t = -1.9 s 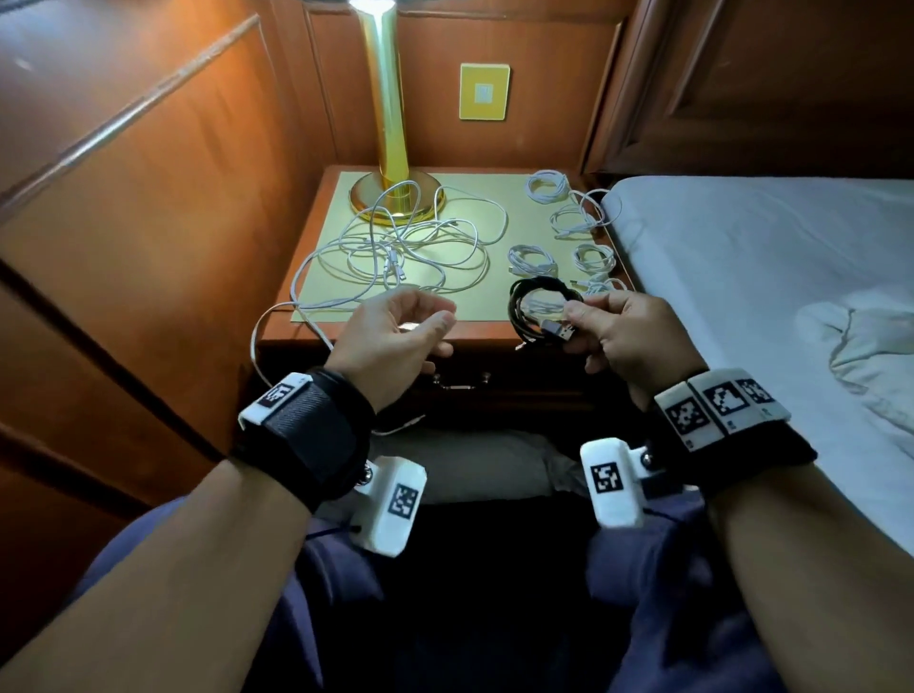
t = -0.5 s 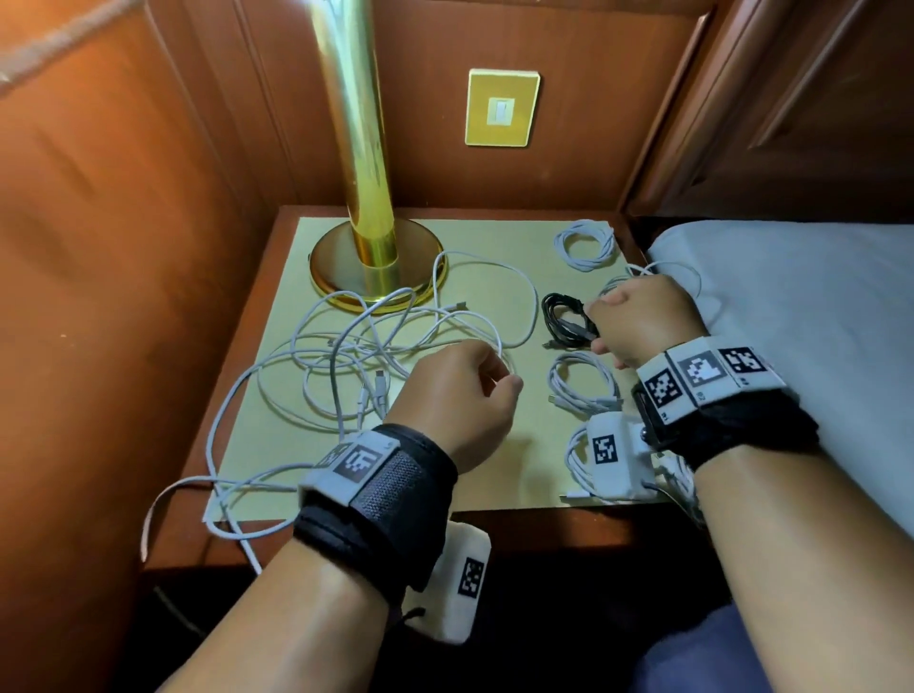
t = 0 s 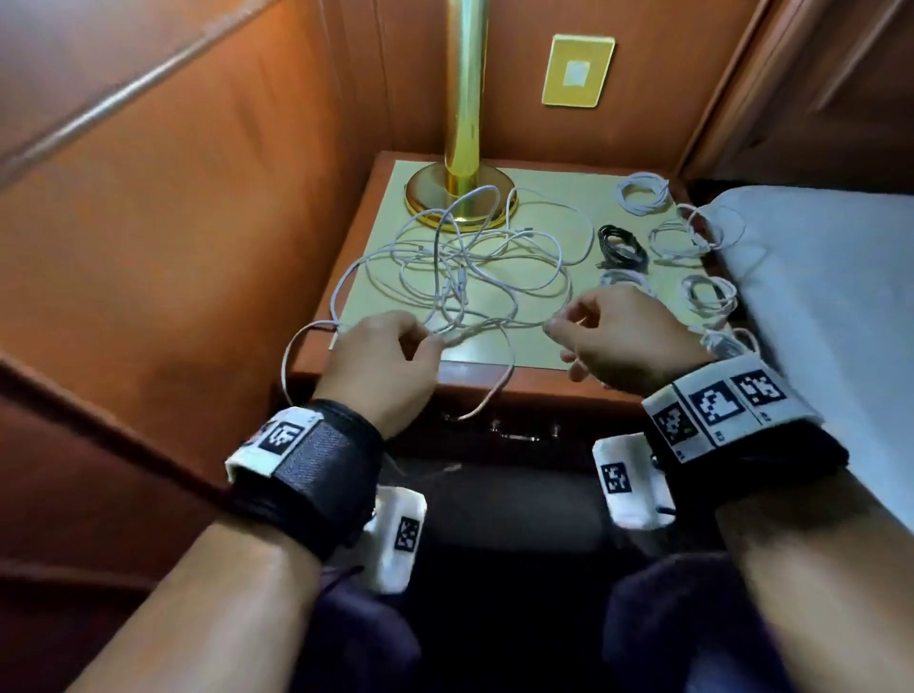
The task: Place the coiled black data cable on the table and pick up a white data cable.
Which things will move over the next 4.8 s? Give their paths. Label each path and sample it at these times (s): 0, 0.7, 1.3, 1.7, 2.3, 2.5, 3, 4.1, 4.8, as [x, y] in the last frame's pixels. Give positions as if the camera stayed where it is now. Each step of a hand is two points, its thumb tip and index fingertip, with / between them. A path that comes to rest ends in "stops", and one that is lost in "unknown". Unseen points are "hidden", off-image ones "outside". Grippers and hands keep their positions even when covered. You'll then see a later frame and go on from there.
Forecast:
white data cable: [343, 317] [353, 348] [360, 360] [369, 353] [356, 355] [349, 334] [307, 314] [337, 303] [292, 278]
left hand: [432, 336]/[428, 356] [321, 367]/[306, 329] [326, 356]/[316, 360] [350, 348]/[343, 331] [345, 330]/[329, 357] [320, 279]/[318, 319] [207, 238]/[231, 286] [275, 250]/[304, 251] [189, 229]/[231, 212]
right hand: [543, 322]/[555, 337] [402, 368]/[423, 376] [400, 293]/[413, 276] [404, 326]/[400, 315] [467, 285]/[478, 300] [471, 289]/[479, 313] [501, 263]/[506, 299] [412, 340]/[430, 335] [418, 317]/[441, 350]

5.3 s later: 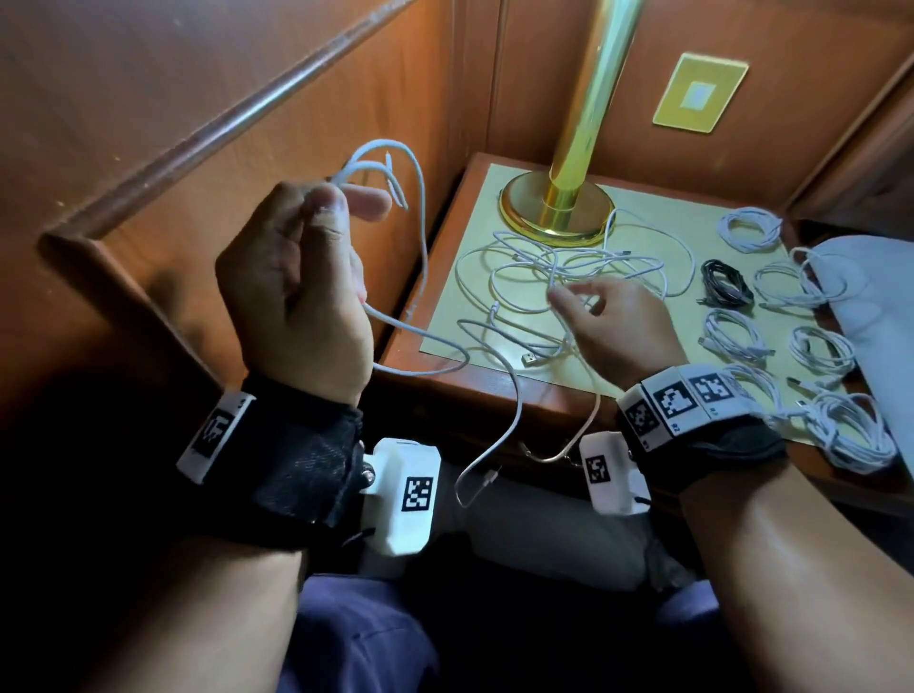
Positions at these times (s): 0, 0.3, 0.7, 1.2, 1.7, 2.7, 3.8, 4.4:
white data cable: [386, 250] [458, 350] [592, 538] outside outside outside outside outside

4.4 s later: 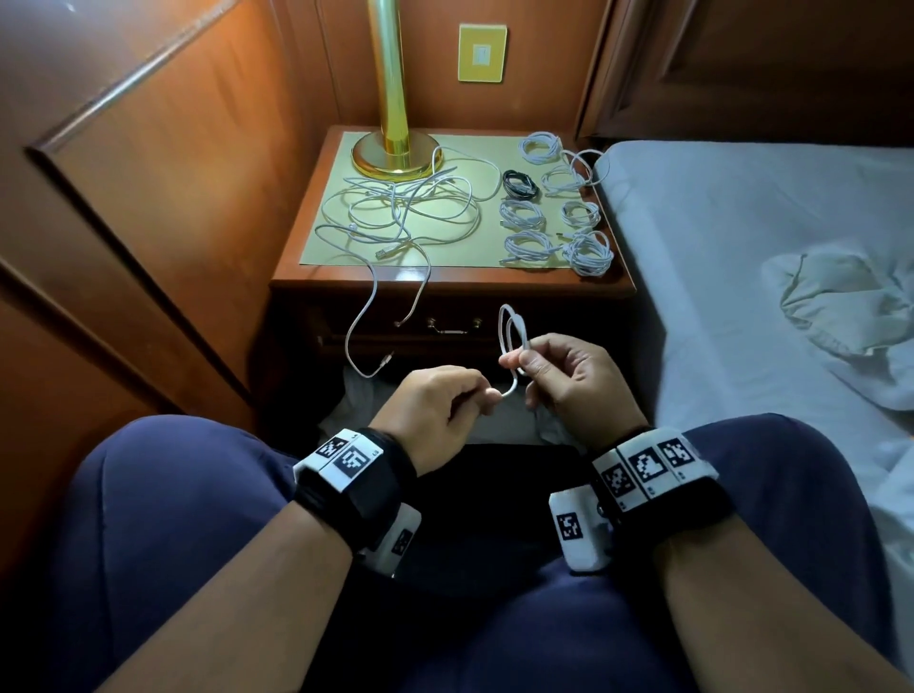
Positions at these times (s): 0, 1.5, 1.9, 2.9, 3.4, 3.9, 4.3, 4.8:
white data cable: [511, 350] [544, 339] [507, 411] [486, 384] [489, 361] [521, 336] [494, 360] [483, 354]
left hand: [491, 390]/[486, 407] [492, 406]/[483, 411] [477, 375]/[483, 372] [484, 379]/[481, 358] [454, 359]/[449, 357] [462, 363]/[463, 354] [464, 360]/[486, 353] [474, 355]/[490, 352]
right hand: [521, 350]/[511, 363] [570, 327]/[559, 356] [510, 375]/[524, 408] [506, 357]/[499, 391] [511, 343]/[499, 373] [557, 318]/[549, 353] [523, 338]/[521, 370] [512, 343]/[506, 373]

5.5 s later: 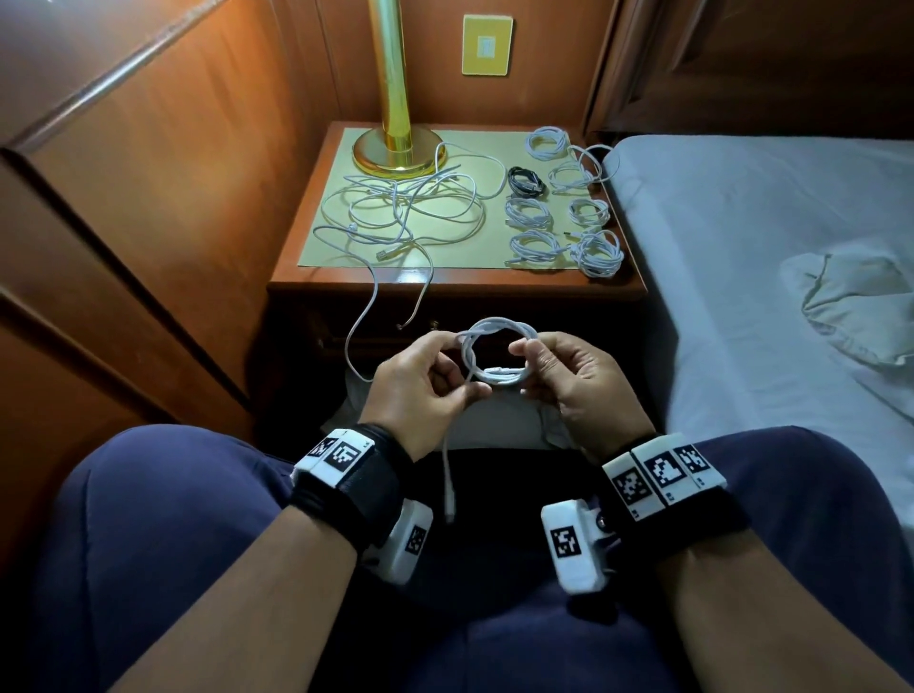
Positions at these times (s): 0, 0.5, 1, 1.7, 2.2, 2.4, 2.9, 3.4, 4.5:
white data cable: [497, 351] [489, 344] [483, 348] [482, 358] [479, 360] [479, 363] [493, 378] [495, 365] [485, 372]
left hand: [488, 388]/[473, 351] [483, 355]/[447, 345] [481, 361]/[474, 352] [478, 361]/[482, 350] [476, 360]/[489, 357] [491, 358]/[487, 358] [493, 390]/[500, 381] [484, 367]/[492, 356] [472, 358]/[479, 360]
right hand: [526, 341]/[514, 352] [506, 362]/[506, 353] [509, 360]/[523, 329] [508, 363]/[506, 342] [505, 369]/[489, 332] [504, 369]/[489, 338] [516, 368]/[494, 355] [522, 354]/[509, 354] [497, 359]/[493, 381]

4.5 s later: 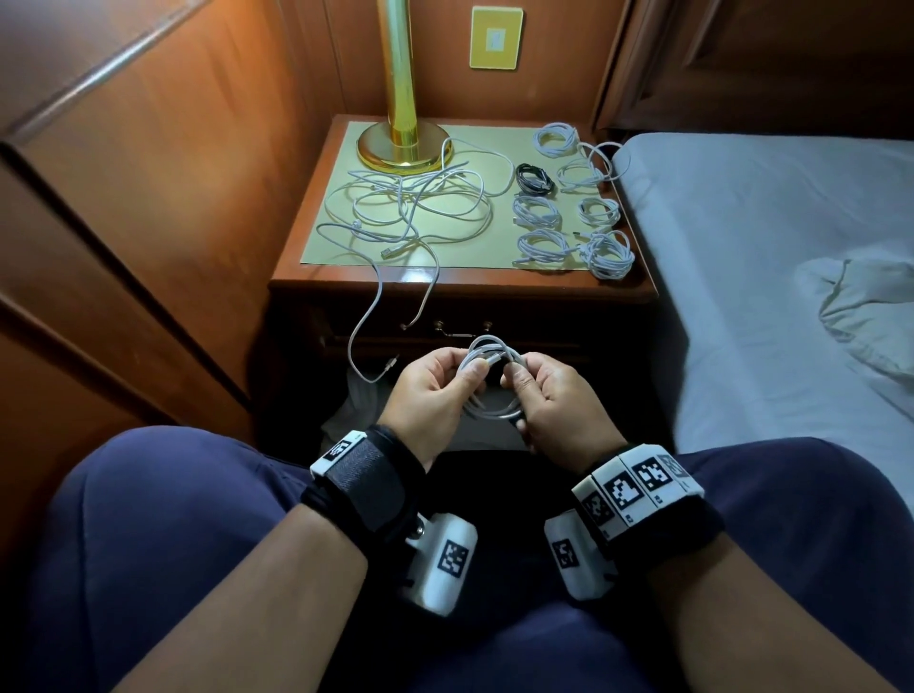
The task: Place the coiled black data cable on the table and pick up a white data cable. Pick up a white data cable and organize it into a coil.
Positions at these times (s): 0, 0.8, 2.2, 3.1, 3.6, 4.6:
white data cable: [493, 377] [482, 374] [454, 316] [553, 172] [553, 140] [520, 147]
left hand: [480, 362]/[487, 365] [470, 352]/[475, 367] [445, 296]/[424, 311] [513, 184]/[494, 187] [510, 179]/[506, 176] [498, 184]/[482, 201]
right hand: [506, 365]/[502, 387] [498, 375]/[487, 339] [490, 333]/[499, 316] [569, 171]/[573, 179] [563, 129]/[566, 139] [540, 122]/[543, 135]

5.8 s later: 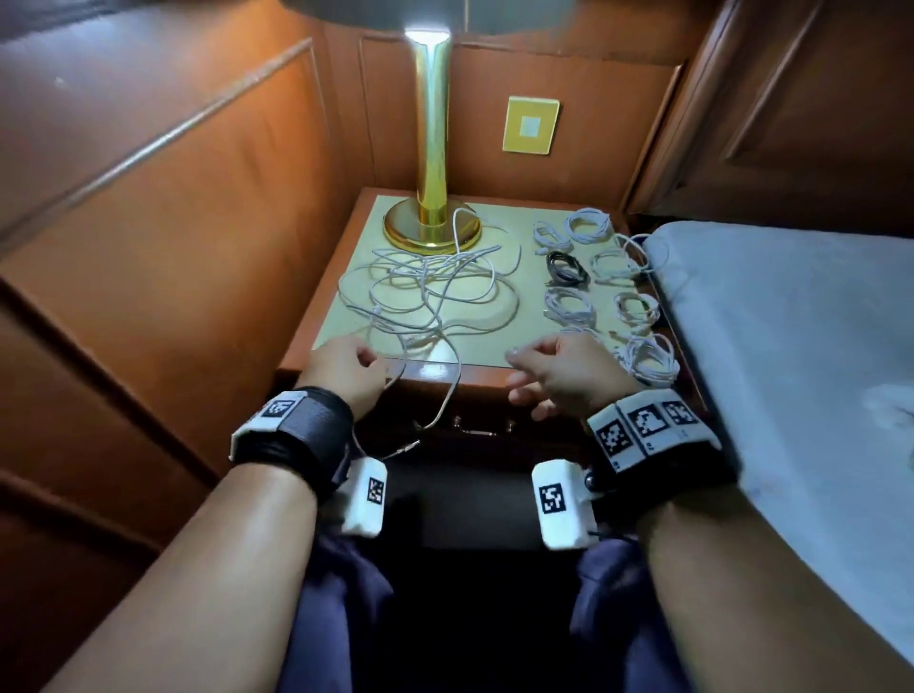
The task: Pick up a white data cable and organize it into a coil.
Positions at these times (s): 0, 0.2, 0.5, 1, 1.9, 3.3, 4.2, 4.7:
white data cable: [378, 326] [378, 326] [379, 330] [334, 307] [326, 330] [361, 232] [505, 425] [526, 396]
tangle of white cables: [443, 283] [443, 283] [443, 283] [443, 283] [409, 281] [434, 293] stops
left hand: [381, 362]/[379, 373] [378, 349]/[378, 359] [402, 381]/[386, 376] [333, 330]/[337, 336] [261, 323]/[268, 333] [252, 257]/[298, 203] [451, 493]/[443, 520] [455, 499]/[442, 508]
right hand: [503, 354]/[510, 367] [461, 393]/[468, 415] [423, 389]/[434, 412] [434, 367]/[438, 377] [377, 229]/[416, 217] [436, 149]/[414, 173] [694, 531]/[694, 603] [725, 453]/[699, 449]

